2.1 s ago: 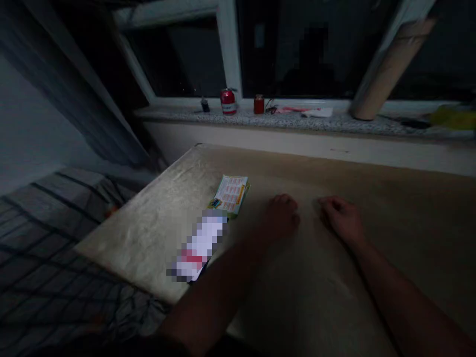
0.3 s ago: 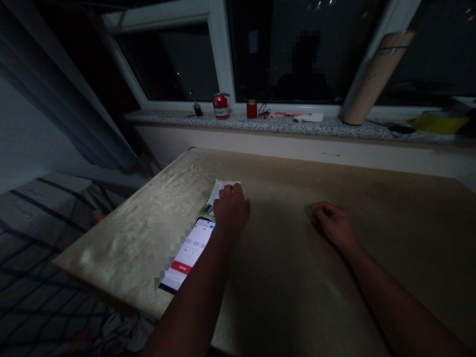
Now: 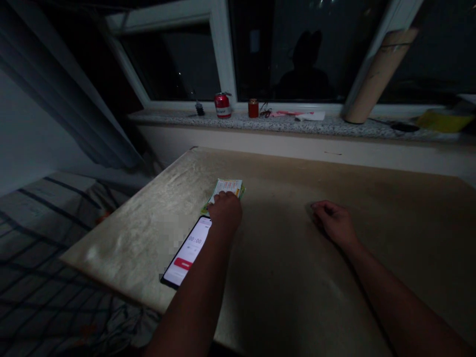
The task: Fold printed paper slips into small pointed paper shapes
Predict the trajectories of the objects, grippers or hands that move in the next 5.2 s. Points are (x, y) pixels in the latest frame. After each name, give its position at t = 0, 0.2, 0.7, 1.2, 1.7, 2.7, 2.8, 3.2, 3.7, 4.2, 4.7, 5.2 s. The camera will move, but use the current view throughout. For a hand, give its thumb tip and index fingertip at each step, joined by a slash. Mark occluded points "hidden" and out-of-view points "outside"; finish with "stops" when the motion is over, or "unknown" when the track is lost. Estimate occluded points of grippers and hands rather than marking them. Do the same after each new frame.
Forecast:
green and white printed paper slip: (225, 192) (226, 193) (226, 193) (228, 189) (250, 193) (327, 230) (326, 232) (326, 225) (330, 225) (325, 230) stops
left hand: (233, 201)/(231, 199) (233, 202)/(234, 203) (227, 198)/(230, 197) (234, 199)/(229, 199) (256, 202)/(252, 202) (304, 229)/(301, 232) (305, 232)/(302, 235) (304, 224)/(301, 233) (305, 222)/(302, 231) (307, 266)/(306, 228) (301, 242)/(303, 244) (302, 241)/(303, 234)
right hand: (313, 205)/(312, 210) (313, 206)/(312, 210) (314, 206)/(312, 211) (314, 206)/(311, 210) (314, 207)/(311, 211) (337, 235)/(337, 230) (337, 235)/(336, 231) (337, 236)/(331, 229) (335, 248)/(324, 229) (336, 252)/(317, 240) (330, 251)/(318, 243) (331, 248)/(320, 242)

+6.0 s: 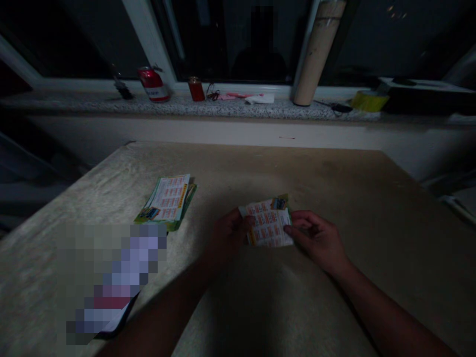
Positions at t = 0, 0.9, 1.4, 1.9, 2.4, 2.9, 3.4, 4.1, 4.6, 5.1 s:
green and white printed paper slip: (268, 223) (276, 229) (272, 224) stops
left hand: (254, 218)/(256, 221) (257, 253)/(269, 235) (258, 232)/(258, 236) (255, 229)/(251, 209) (258, 230)/(258, 225) (285, 261)/(276, 230) stops
right hand: (286, 229)/(288, 220) (291, 223)/(291, 221) (290, 233)/(289, 241) (286, 228)/(290, 238) (287, 227)/(288, 236) (289, 224)/(288, 234) (287, 225)/(290, 233) (288, 225)/(290, 229) stops

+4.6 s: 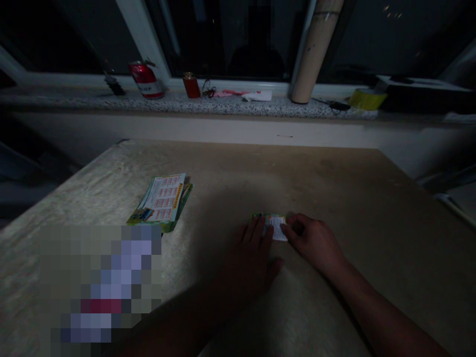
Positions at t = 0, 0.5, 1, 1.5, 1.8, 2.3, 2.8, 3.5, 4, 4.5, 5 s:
right hand: (285, 225)/(287, 227) (285, 227)/(286, 229) (283, 226)/(282, 224) (276, 225)/(270, 222) (277, 226)/(271, 222) (277, 226)/(271, 223) (275, 229)/(271, 221) (269, 235)/(271, 221) (288, 238)/(277, 213) (291, 225)/(285, 207) (293, 227)/(279, 209)

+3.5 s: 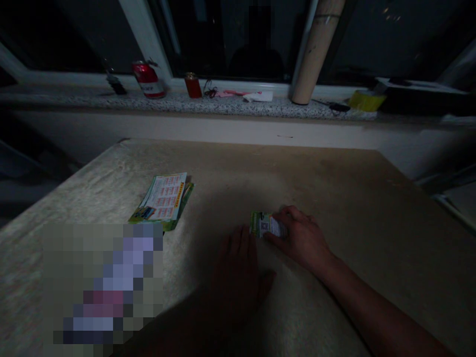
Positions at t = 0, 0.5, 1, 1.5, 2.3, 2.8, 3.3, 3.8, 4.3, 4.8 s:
green and white printed paper slip: (269, 224) (269, 226) (273, 229) (274, 229) (272, 225) (269, 232) (273, 234) (275, 231) (279, 233) (274, 235)
left hand: (272, 273)/(255, 237) (271, 273)/(254, 239) (276, 242)/(271, 218) (276, 243)/(271, 220) (272, 229)/(272, 227) (270, 227)/(271, 226) (269, 228)/(273, 230) (267, 232)/(270, 231) (266, 233)/(270, 231) (268, 229)/(267, 227)
right hand: (270, 234)/(272, 220) (289, 237)/(278, 213) (292, 224)/(285, 206) (293, 226)/(280, 209) (285, 223)/(283, 224) (281, 231)/(280, 233) (287, 229)/(287, 232) (292, 232)/(287, 232) (292, 231)/(287, 229) (289, 232)/(286, 233)

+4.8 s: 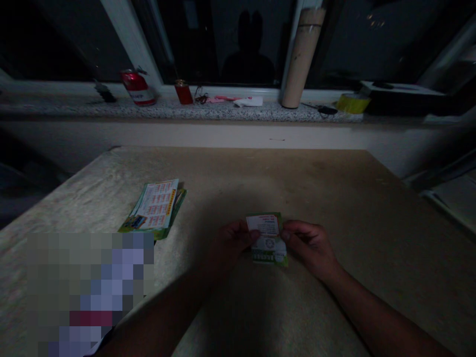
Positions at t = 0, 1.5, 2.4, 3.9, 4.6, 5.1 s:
left hand: (260, 233)/(260, 231) (263, 245)/(262, 240) (265, 245)/(266, 241) (257, 244)/(257, 224) (238, 243)/(245, 223) (241, 244)/(250, 223)
right hand: (280, 235)/(278, 237) (279, 231)/(281, 229) (269, 244)/(267, 249) (267, 243)/(267, 222) (284, 246)/(277, 221) (280, 251)/(268, 225)

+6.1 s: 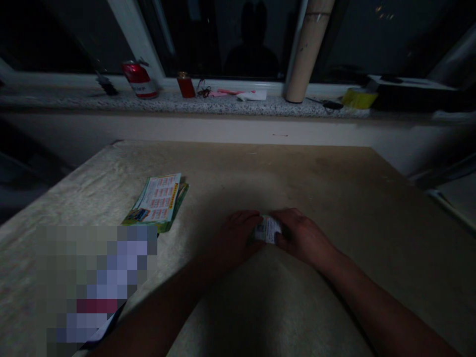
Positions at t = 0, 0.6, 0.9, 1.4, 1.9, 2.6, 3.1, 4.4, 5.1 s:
green and white printed paper slip: (267, 230) (266, 231) (267, 232) (265, 232) (260, 214) (268, 227) (268, 229) (269, 241) (270, 241)
left hand: (262, 243)/(264, 221) (262, 241)/(264, 220) (262, 241)/(263, 221) (262, 242)/(262, 221) (254, 218)/(260, 222) (250, 228)/(257, 224) (258, 242)/(259, 242) (258, 242)/(254, 249) (256, 242)/(257, 239)
right hand: (281, 235)/(266, 217) (278, 229)/(271, 213) (283, 229)/(271, 213) (281, 235)/(271, 229) (281, 219)/(279, 209) (279, 223)/(278, 229) (288, 239)/(275, 231) (279, 238)/(284, 249) (279, 236)/(282, 247)

